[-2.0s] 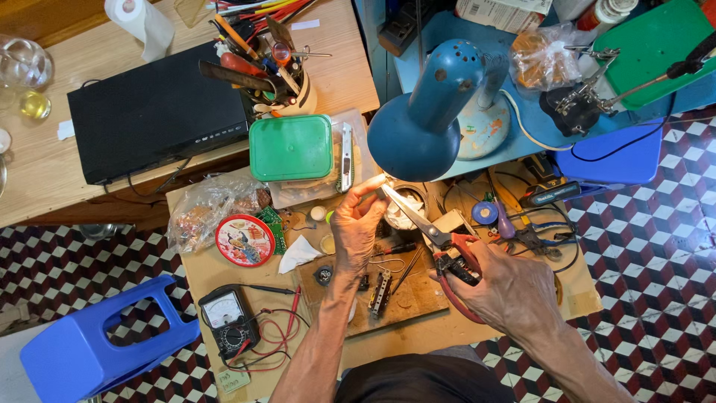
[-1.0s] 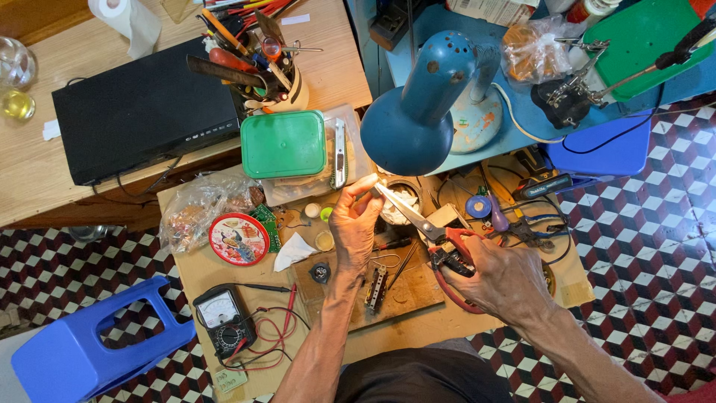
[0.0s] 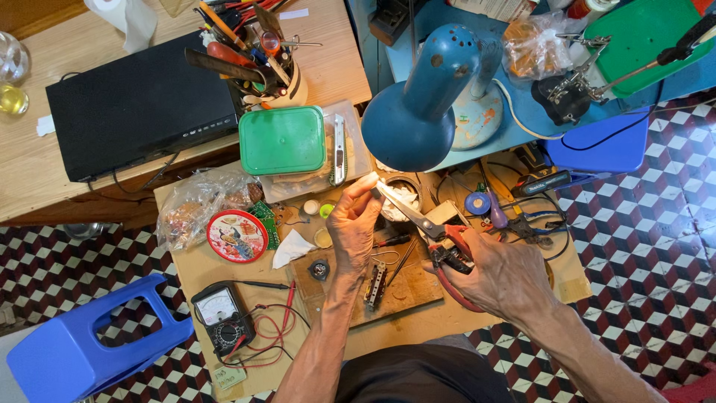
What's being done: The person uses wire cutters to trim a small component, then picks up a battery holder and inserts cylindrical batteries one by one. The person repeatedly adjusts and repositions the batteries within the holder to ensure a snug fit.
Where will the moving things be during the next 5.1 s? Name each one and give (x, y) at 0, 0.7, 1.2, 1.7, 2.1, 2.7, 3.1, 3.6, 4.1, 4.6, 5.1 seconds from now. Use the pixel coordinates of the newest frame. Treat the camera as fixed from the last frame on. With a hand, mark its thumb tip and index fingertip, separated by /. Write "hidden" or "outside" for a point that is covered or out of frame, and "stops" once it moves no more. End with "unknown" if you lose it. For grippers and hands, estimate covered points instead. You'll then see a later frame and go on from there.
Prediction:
red-handled scissors: (434, 232) (430, 232) (431, 236) (423, 242) (420, 246) (466, 233) (461, 225) (461, 228) (457, 230) (453, 308) (437, 293)
small metal button cap: (376, 181) (371, 182) (373, 186) (368, 192) (364, 196) (385, 190) (393, 191) (395, 196) (394, 198) (384, 199) (368, 210)
left hand: (380, 198)/(373, 179) (377, 199)/(367, 181) (375, 203)/(367, 184) (371, 208)/(365, 190) (369, 208)/(361, 192) (378, 199)/(386, 180) (379, 199)/(388, 179) (380, 199)/(391, 182) (380, 202)/(391, 186) (370, 204)/(380, 185) (363, 215)/(361, 200)
right hand: (435, 272)/(454, 231) (431, 265)/(468, 247) (433, 268)/(450, 235) (432, 267)/(440, 241) (436, 268)/(441, 239) (469, 270)/(486, 241) (466, 261)/(488, 224) (467, 261)/(488, 232) (468, 261)/(486, 237) (452, 329)/(465, 310) (450, 312)/(453, 287)

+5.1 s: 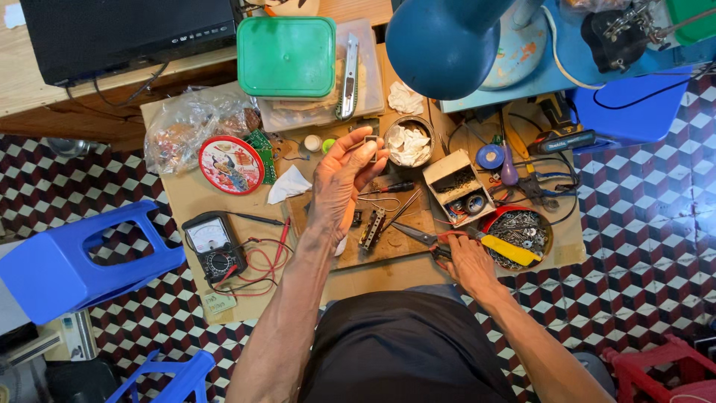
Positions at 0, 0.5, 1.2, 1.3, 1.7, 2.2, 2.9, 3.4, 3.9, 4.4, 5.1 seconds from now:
small metal button cap: (373, 146) (337, 177) (353, 165) (359, 161) (397, 129) (420, 120) (421, 116) (419, 118) (413, 128) (413, 130) (413, 134)
metal tweezers: (405, 207) (411, 203) (419, 199) (420, 202) (431, 202) (489, 113) (482, 111) (472, 114) (472, 115) (474, 115) (469, 126)
left hand: (366, 150)/(366, 134) (332, 181)/(332, 167) (351, 175)/(350, 151) (356, 172)/(356, 149) (390, 134)/(398, 116) (419, 122)/(425, 98) (416, 120)/(417, 101) (416, 130)/(413, 101) (419, 137)/(410, 118) (425, 138)/(411, 120) (425, 146)/(411, 124)
right hand: (444, 264)/(451, 240) (409, 218)/(405, 206) (419, 210)/(420, 208) (427, 205)/(425, 201) (448, 220)/(445, 213) (458, 125)/(468, 106) (449, 126)/(454, 108) (439, 127)/(447, 109) (443, 124)/(447, 114) (444, 127)/(450, 117) (435, 135)/(438, 126)

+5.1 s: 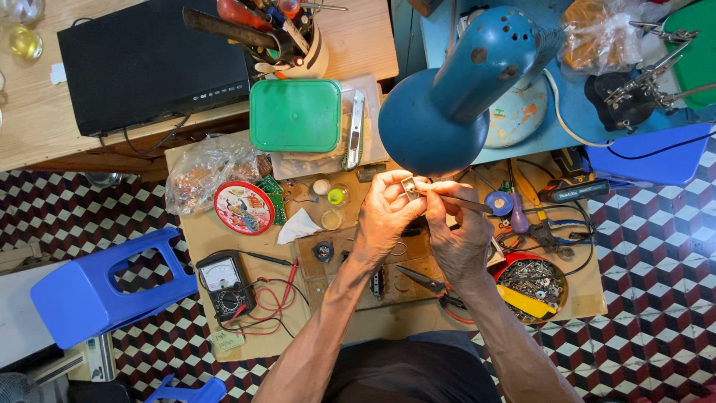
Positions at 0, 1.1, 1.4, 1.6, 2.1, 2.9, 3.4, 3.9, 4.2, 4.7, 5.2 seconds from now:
small metal button cap: (411, 187) (408, 191) (406, 192) (406, 193) (406, 193) (407, 195) (404, 198) (403, 220) (395, 210) (391, 216) (387, 223)
metal tweezers: (456, 201) (446, 201) (445, 202) (446, 204) (448, 205) (444, 201) (442, 205) (462, 213) (476, 230) (438, 251) (424, 238)
left hand: (421, 200)/(409, 176) (418, 201)/(406, 178) (417, 200)/(404, 180) (418, 202)/(405, 182) (417, 203)/(405, 182) (416, 207)/(405, 184) (415, 207)/(402, 185) (415, 229)/(402, 212) (406, 224)/(396, 195) (404, 227)/(393, 195) (397, 236)/(388, 204)
right hand: (428, 196)/(432, 188) (421, 194)/(426, 186) (419, 198)/(424, 191) (422, 199)/(429, 193) (425, 200)/(428, 193) (418, 199)/(425, 190) (414, 202)/(420, 195) (430, 202)/(430, 199) (450, 224)/(454, 220) (425, 262)/(425, 258) (422, 254)/(430, 250)

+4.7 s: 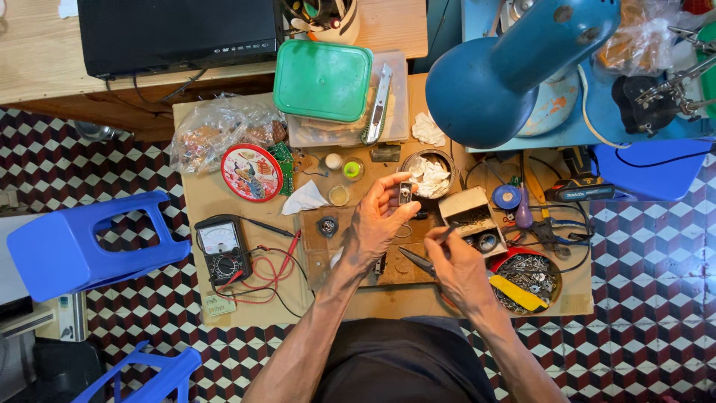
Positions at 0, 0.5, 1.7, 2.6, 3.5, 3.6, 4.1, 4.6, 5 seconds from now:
small metal button cap: (405, 194) (400, 200) hidden (306, 272) (340, 272) (352, 262) (401, 222) (411, 164) (399, 159)
metal tweezers: (443, 236) (426, 226) (406, 235) stops
metal switch assembly (holder) with yellow keys: (380, 263) (380, 263) (380, 263) (394, 251) (403, 260) (407, 269) (440, 223) (430, 182) (416, 174)
left hand: (417, 206)/(409, 174) (409, 213)/(403, 182) (369, 279)/(375, 262) (299, 281)/(306, 260) (333, 284)/(338, 258) (353, 276)/(351, 246) (401, 245)/(397, 214) (408, 180)/(403, 161) (396, 172)/(393, 154)
right hand: (430, 245)/(430, 242) (424, 240)/(431, 238) (382, 279)/(371, 270) (391, 267)/(421, 261) (406, 257)/(421, 245) (421, 257)/(407, 245) (452, 204)/(413, 199) (448, 166)/(428, 177) (421, 171)/(424, 147)

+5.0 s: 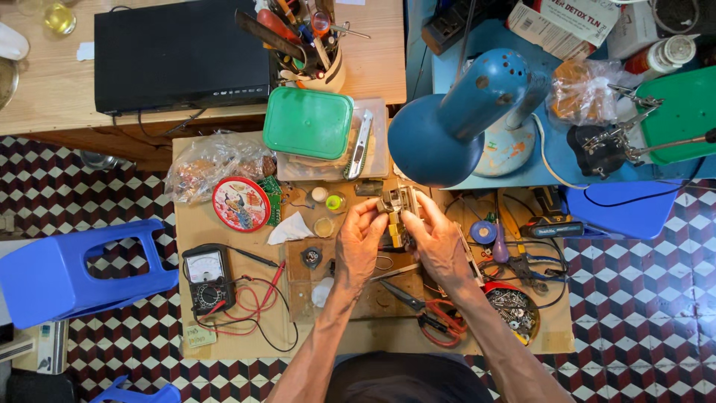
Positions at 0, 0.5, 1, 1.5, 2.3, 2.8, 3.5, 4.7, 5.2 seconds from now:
small metal button cap: (386, 204) (382, 207) (380, 208) (378, 210) (379, 216) (380, 222) (397, 235) (396, 241) (393, 245)
metal switch assembly (holder) with yellow keys: (401, 218) (393, 213) (391, 218) (389, 217) (388, 226) (388, 230) (398, 247) (398, 253) (395, 255)
left hand: (383, 215)/(381, 199) (369, 209)/(376, 200) (363, 210)/(369, 205) (367, 212)/(370, 208) (374, 215)/(372, 206) (375, 222)/(372, 209) (382, 236)/(388, 231) (382, 243)/(389, 239) (380, 246)/(384, 242)
right hand: (405, 216)/(408, 194) (394, 221)/(409, 194) (394, 220)/(408, 194) (389, 223)/(409, 189) (389, 231)/(403, 196) (399, 228)/(401, 206) (409, 237)/(395, 225) (409, 241)/(398, 228) (406, 245)/(396, 232)

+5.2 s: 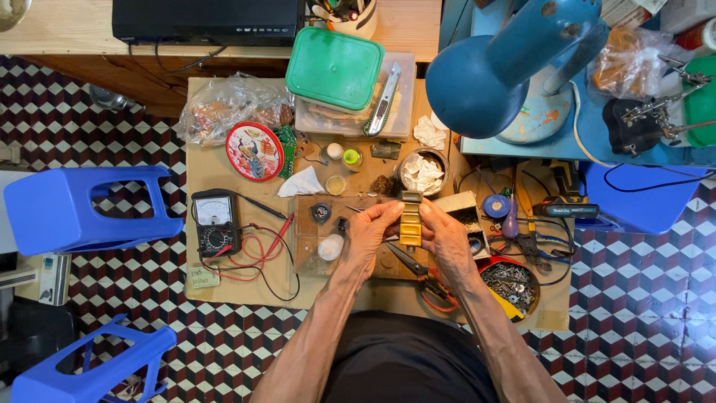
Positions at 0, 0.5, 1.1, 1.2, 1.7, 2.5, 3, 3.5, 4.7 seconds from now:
small metal button cap: (411, 208) (395, 189) (399, 161) (399, 159) (403, 159) (408, 158) (412, 155) (412, 156) (422, 153)
metal switch assembly (holder) with yellow keys: (411, 219) (400, 202) (405, 175) (405, 174) (409, 172) (413, 172) (416, 169) (418, 171) (426, 169)
left hand: (397, 207)/(401, 206) (381, 189)/(390, 184) (391, 158)/(400, 159) (390, 157)/(400, 157) (396, 157)/(401, 150) (393, 157)/(403, 154) (398, 165)/(402, 164) (399, 167)/(402, 165) (397, 172)/(409, 170)
right hand: (425, 208)/(414, 197) (417, 206)/(414, 191) (416, 178)/(423, 157) (416, 178)/(422, 158) (422, 176)/(423, 154) (426, 178)/(429, 158) (425, 179)/(432, 157) (426, 182)/(433, 162) (431, 178)/(443, 159)

